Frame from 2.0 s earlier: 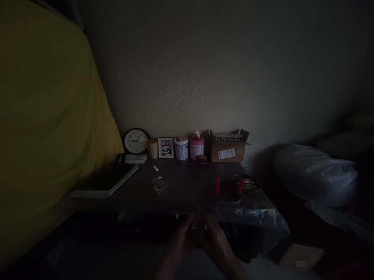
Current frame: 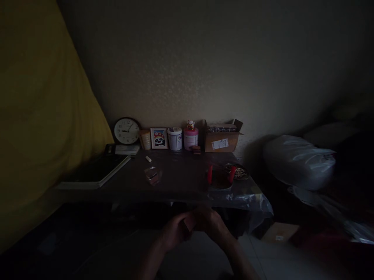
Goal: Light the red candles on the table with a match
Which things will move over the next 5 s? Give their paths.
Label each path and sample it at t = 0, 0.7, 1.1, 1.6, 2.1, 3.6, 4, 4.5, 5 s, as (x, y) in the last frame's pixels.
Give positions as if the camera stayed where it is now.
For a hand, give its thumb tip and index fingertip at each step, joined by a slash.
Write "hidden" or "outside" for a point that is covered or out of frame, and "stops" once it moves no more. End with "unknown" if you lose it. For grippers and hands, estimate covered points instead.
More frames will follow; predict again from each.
small matchbox: (189, 224) (189, 226) (190, 228) (190, 229) (190, 230) (189, 219) (186, 210) stops
left hand: (189, 213)/(194, 216) (190, 214)/(195, 222) (190, 215)/(197, 224) (190, 217)/(196, 224) (191, 218)/(196, 226) (187, 210)/(192, 204) (182, 203)/(185, 195) (182, 201)/(187, 202) (182, 202)/(187, 199)
right hand: (196, 217)/(193, 216) (198, 219)/(194, 223) (199, 218)/(196, 222) (200, 219)/(196, 224) (199, 218)/(196, 224) (202, 206)/(200, 207) (191, 214)/(193, 214) (191, 213)/(191, 214) (193, 209)/(195, 210)

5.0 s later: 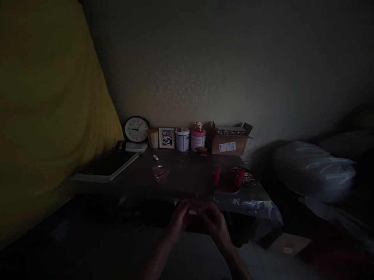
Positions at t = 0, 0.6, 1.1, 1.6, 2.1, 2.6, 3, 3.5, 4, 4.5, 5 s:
left hand: (188, 202)/(193, 200) (193, 208)/(195, 202) (194, 208)/(197, 202) (194, 210)/(197, 203) (195, 209)/(198, 203) (195, 209)/(198, 203) (195, 208)/(199, 203) (195, 208)/(199, 202) (196, 207)/(199, 203) (196, 205)/(199, 200) (198, 204)/(201, 199)
right hand: (200, 210)/(201, 212) (211, 203)/(211, 196) (209, 203)/(207, 202) (208, 203)/(207, 205) (209, 204)/(207, 205) (209, 203)/(207, 206) (209, 203)/(206, 206) (209, 204)/(207, 208) (209, 205)/(207, 207) (210, 204)/(208, 207) (209, 208)/(206, 206)

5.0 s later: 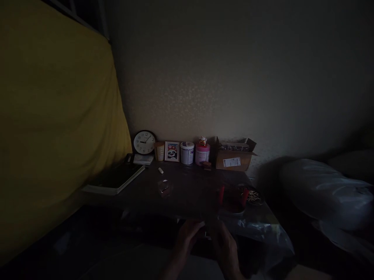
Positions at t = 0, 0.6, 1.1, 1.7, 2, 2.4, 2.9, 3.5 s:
small matchbox: (200, 225) (205, 227) (208, 224) (188, 224) stops
wooden matchstick: hidden hidden (223, 219) (238, 214) (237, 214) (235, 213) (231, 202) (228, 189)
left hand: (202, 224)/(205, 219) (205, 224)/(206, 222) (208, 221)/(209, 219) (187, 222)/(190, 219) stops
right hand: (213, 230)/(209, 227) (218, 230)/(213, 226) (228, 224)/(221, 221) (245, 219)/(243, 218) (243, 220)/(240, 220) (240, 219)/(238, 218) (235, 206)/(234, 206) (233, 194)/(232, 194)

